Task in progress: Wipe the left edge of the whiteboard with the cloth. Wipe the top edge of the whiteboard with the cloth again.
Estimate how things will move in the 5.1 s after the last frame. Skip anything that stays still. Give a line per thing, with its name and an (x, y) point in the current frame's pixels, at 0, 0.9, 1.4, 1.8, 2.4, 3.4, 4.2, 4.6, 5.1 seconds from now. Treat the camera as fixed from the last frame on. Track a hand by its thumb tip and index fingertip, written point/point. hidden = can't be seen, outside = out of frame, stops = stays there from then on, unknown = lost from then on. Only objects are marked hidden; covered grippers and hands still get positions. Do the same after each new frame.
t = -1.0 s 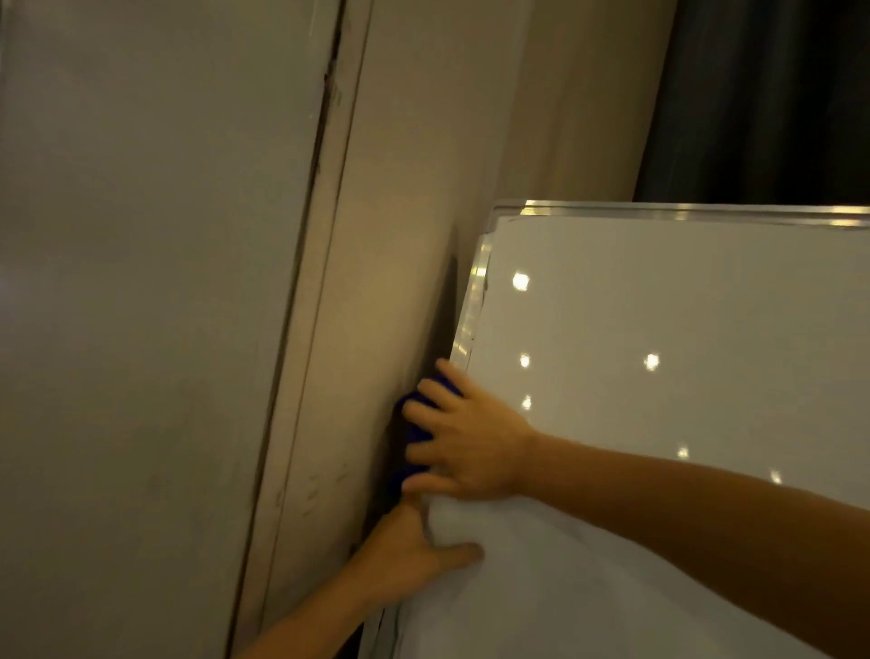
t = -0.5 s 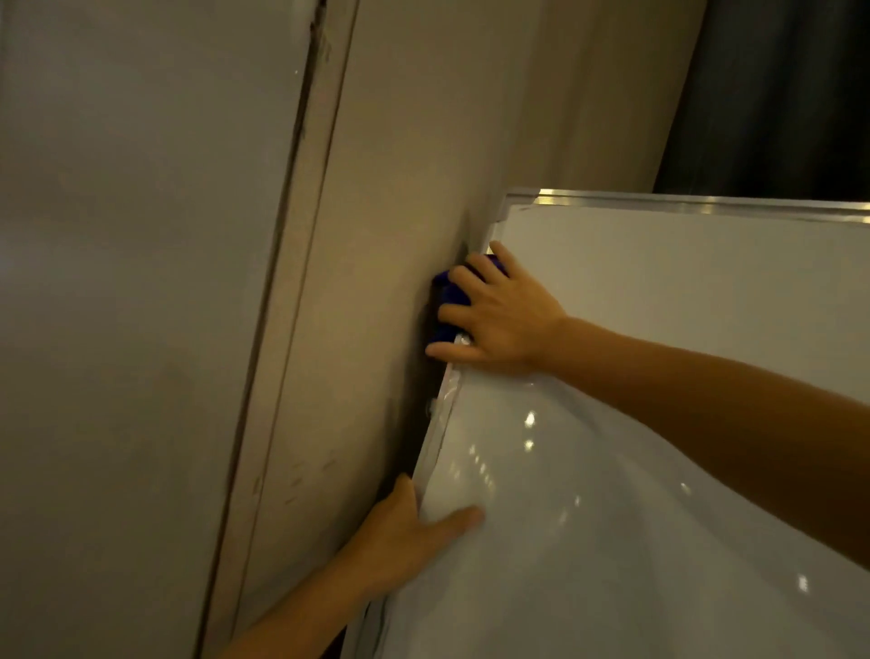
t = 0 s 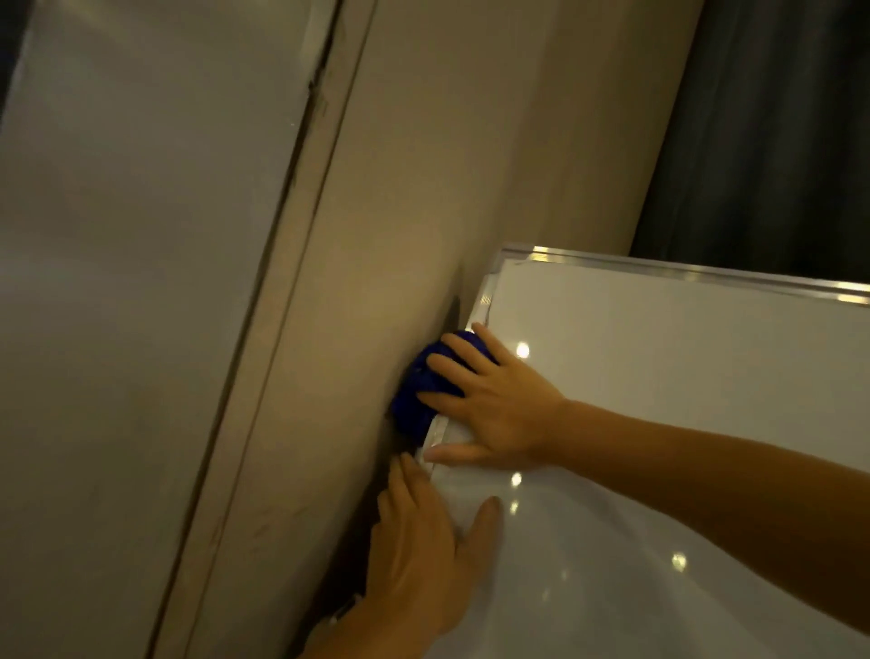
blue cloth: (432, 385) (511, 269) (601, 275) outside outside outside outside outside outside
left hand: (497, 498)/(400, 444) (540, 452)/(461, 378) (598, 347)/(540, 285) (785, 375)/(736, 295) outside outside outside unknown
right hand: (434, 448)/(436, 399) (488, 317)/(493, 272) (591, 307)/(599, 275) outside outside outside outside outside outside

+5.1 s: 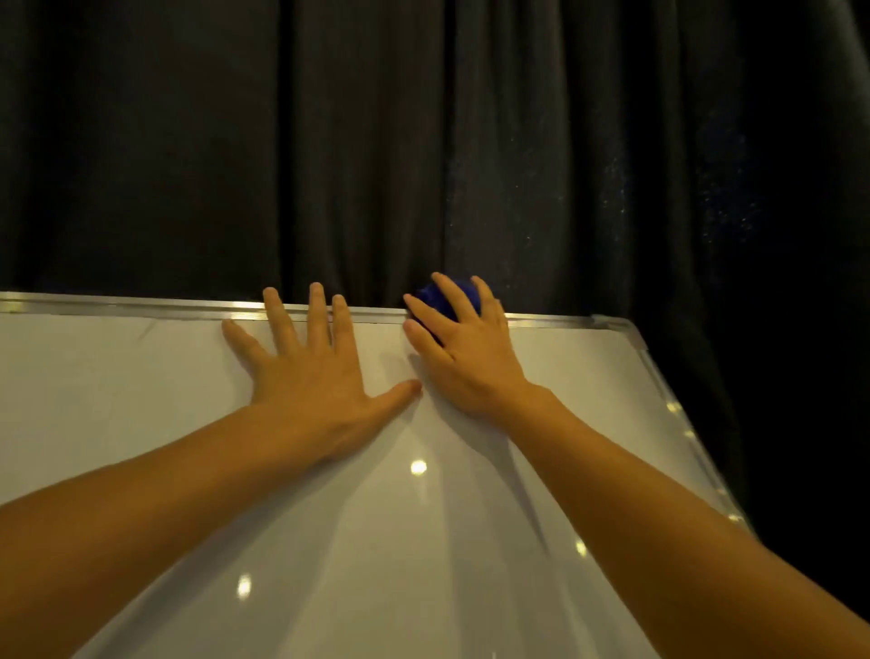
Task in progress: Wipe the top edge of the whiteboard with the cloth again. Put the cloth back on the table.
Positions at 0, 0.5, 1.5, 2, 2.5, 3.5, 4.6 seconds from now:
blue cloth: (446, 300) (489, 311) (641, 307) (732, 466) outside hidden hidden
left hand: (417, 376)/(338, 290) (516, 402)/(449, 313) (634, 451)/(551, 346) (787, 624)/(676, 468) unknown
right hand: (410, 325)/(410, 291) (462, 342)/(457, 306) (672, 337)/(670, 306) (786, 518)/(759, 489) outside unknown

